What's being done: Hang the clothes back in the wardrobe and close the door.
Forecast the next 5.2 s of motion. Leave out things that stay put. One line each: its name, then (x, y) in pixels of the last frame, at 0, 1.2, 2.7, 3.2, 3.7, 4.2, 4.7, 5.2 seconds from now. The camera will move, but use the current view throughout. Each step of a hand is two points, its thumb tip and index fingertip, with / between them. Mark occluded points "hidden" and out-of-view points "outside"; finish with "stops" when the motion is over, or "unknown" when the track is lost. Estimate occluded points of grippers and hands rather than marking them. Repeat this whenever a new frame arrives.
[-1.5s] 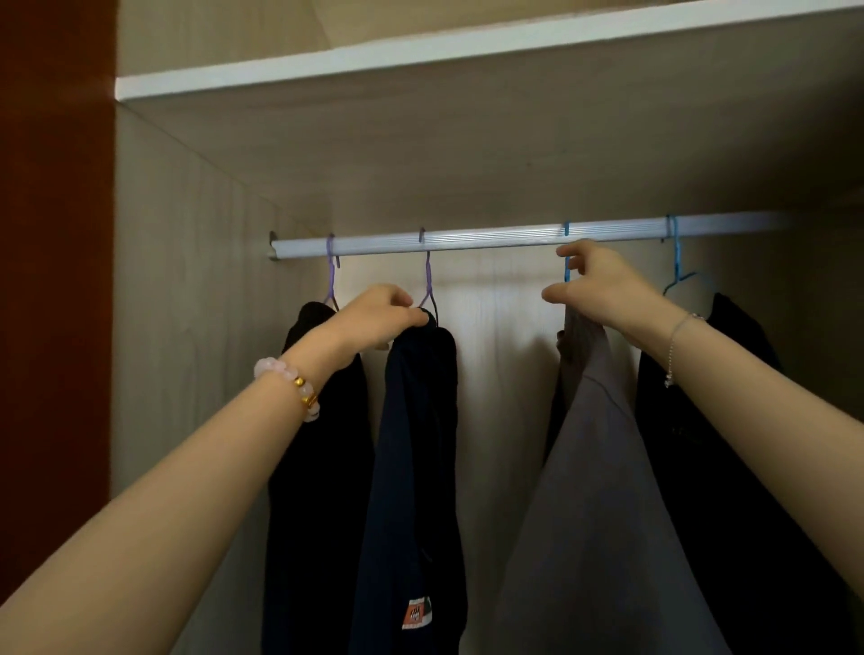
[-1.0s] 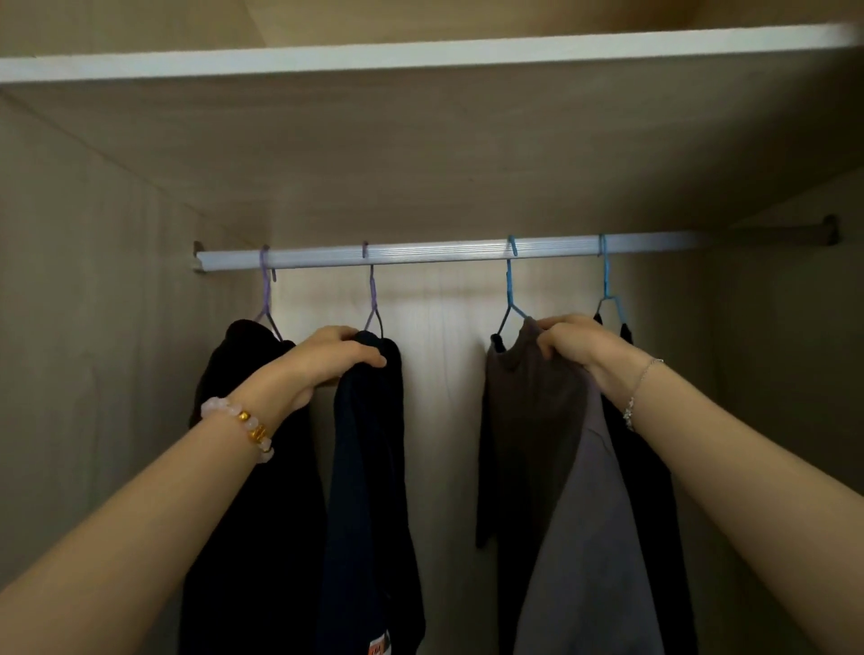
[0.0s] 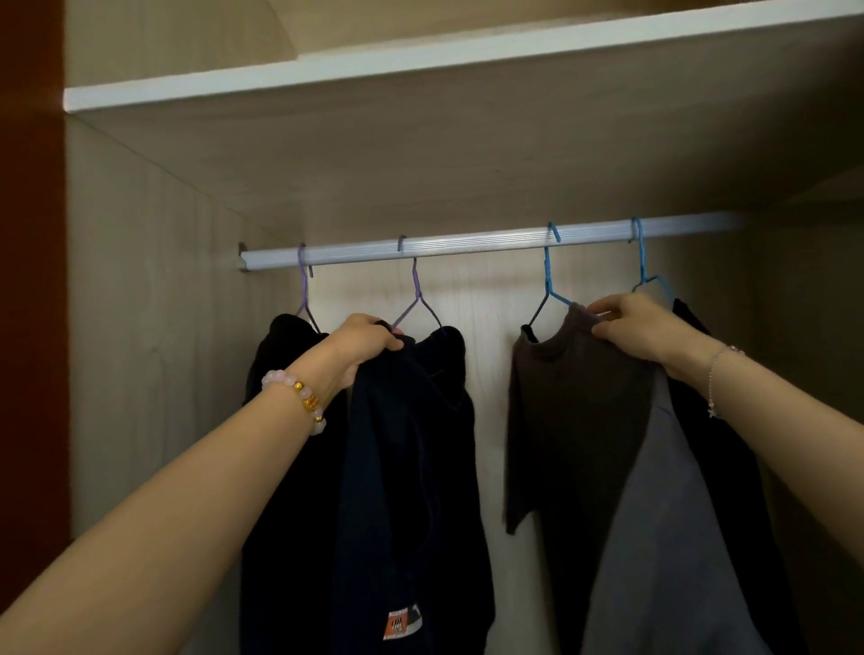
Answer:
navy shorts on purple hanger: (409, 486) (376, 490) (328, 600) outside outside outside outside (254, 613)
black drawstring pants on purple hanger: (290, 506) (290, 506) (290, 506) (290, 506) (290, 506) (312, 551) (372, 488) (437, 490)
grey T-shirt on blue hanger: (614, 486) (618, 487) (611, 526) (606, 545) (601, 453) stops
left hand: (398, 347)/(406, 339) (363, 348)/(375, 340) (299, 429)/(324, 411) (68, 458)/(123, 427) outside outside outside (253, 419)/(254, 418)
right hand: (590, 324)/(578, 314) (602, 325)/(589, 314) (576, 335)/(574, 331) (558, 333)/(566, 345) (237, 346)/(228, 320) (216, 341)/(246, 372) (406, 354)/(382, 352) (445, 335)/(427, 320)

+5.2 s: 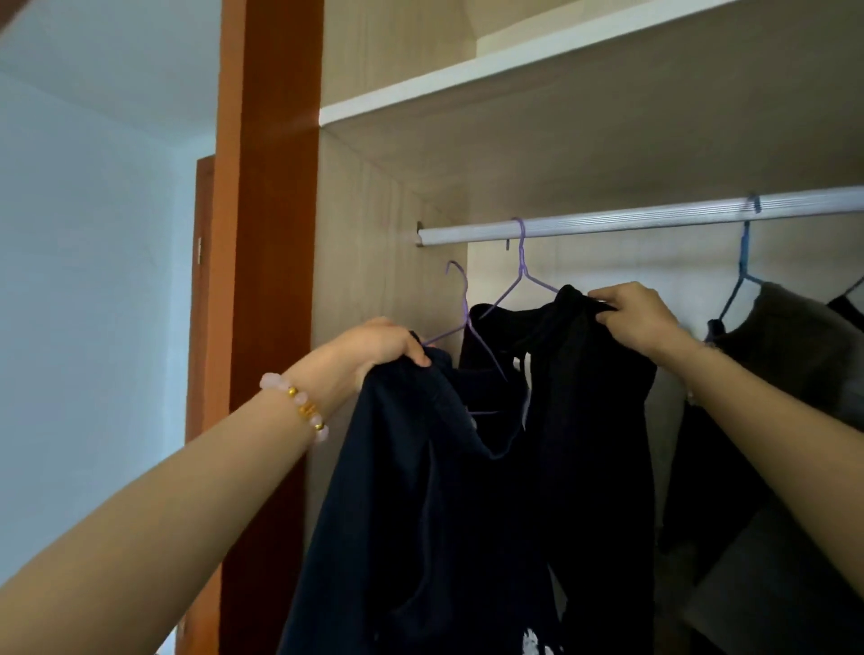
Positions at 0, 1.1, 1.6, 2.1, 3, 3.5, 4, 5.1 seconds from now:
navy shorts on purple hanger: (419, 513) (461, 413) (432, 447) (464, 445) (520, 398) stops
black drawstring pants on purple hanger: (581, 459) (631, 458) (609, 470) (589, 472) (584, 462) (594, 450) (601, 507) (601, 507)
grey T-shirt on blue hanger: (769, 473) (769, 473) (769, 473) (769, 473) (765, 486) (788, 485) (830, 511) outside
black T-shirt on blue hanger: (848, 313) (848, 313) (848, 313) (848, 313) (848, 313) (848, 313) outside outside
left hand: (425, 367)/(427, 366) (460, 294)/(462, 282) (444, 307)/(447, 302) (452, 319)/(447, 309) (611, 332)/(611, 314) (598, 322)/(586, 279) outside/(850, 308) outside
right hand: (603, 315)/(585, 299) (712, 330)/(676, 316) (656, 342)/(632, 306) (602, 350)/(617, 312) (823, 343)/(821, 364) (824, 326)/(804, 331) outside outside

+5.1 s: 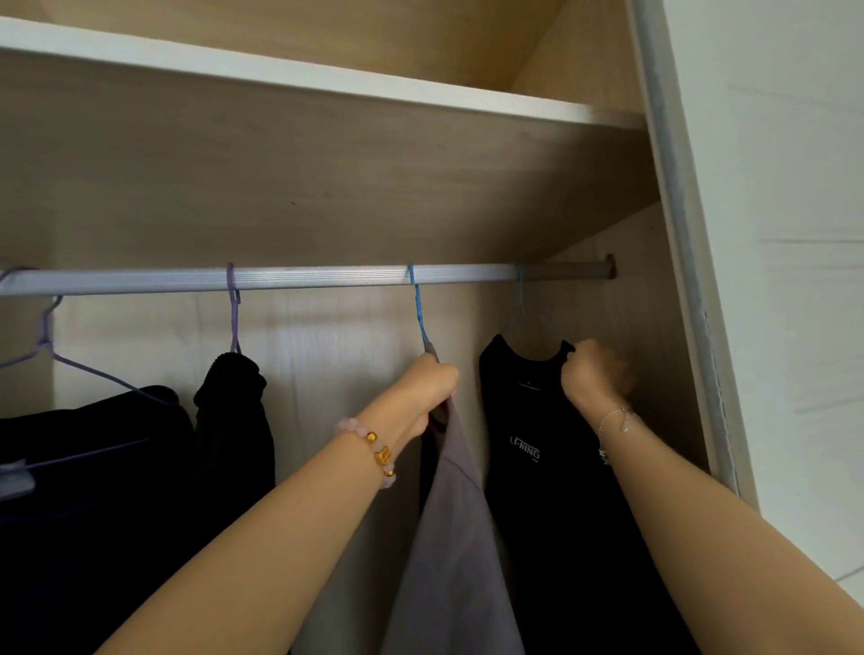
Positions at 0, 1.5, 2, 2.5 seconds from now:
grey T-shirt on blue hanger: (452, 533) (447, 637) stops
black T-shirt on blue hanger: (567, 500) (516, 545) stops
left hand: (444, 390)/(434, 360) outside/(7, 654) outside outside
right hand: (578, 357)/(580, 361) (331, 554)/(327, 492) outside/(807, 614) outside/(834, 620)

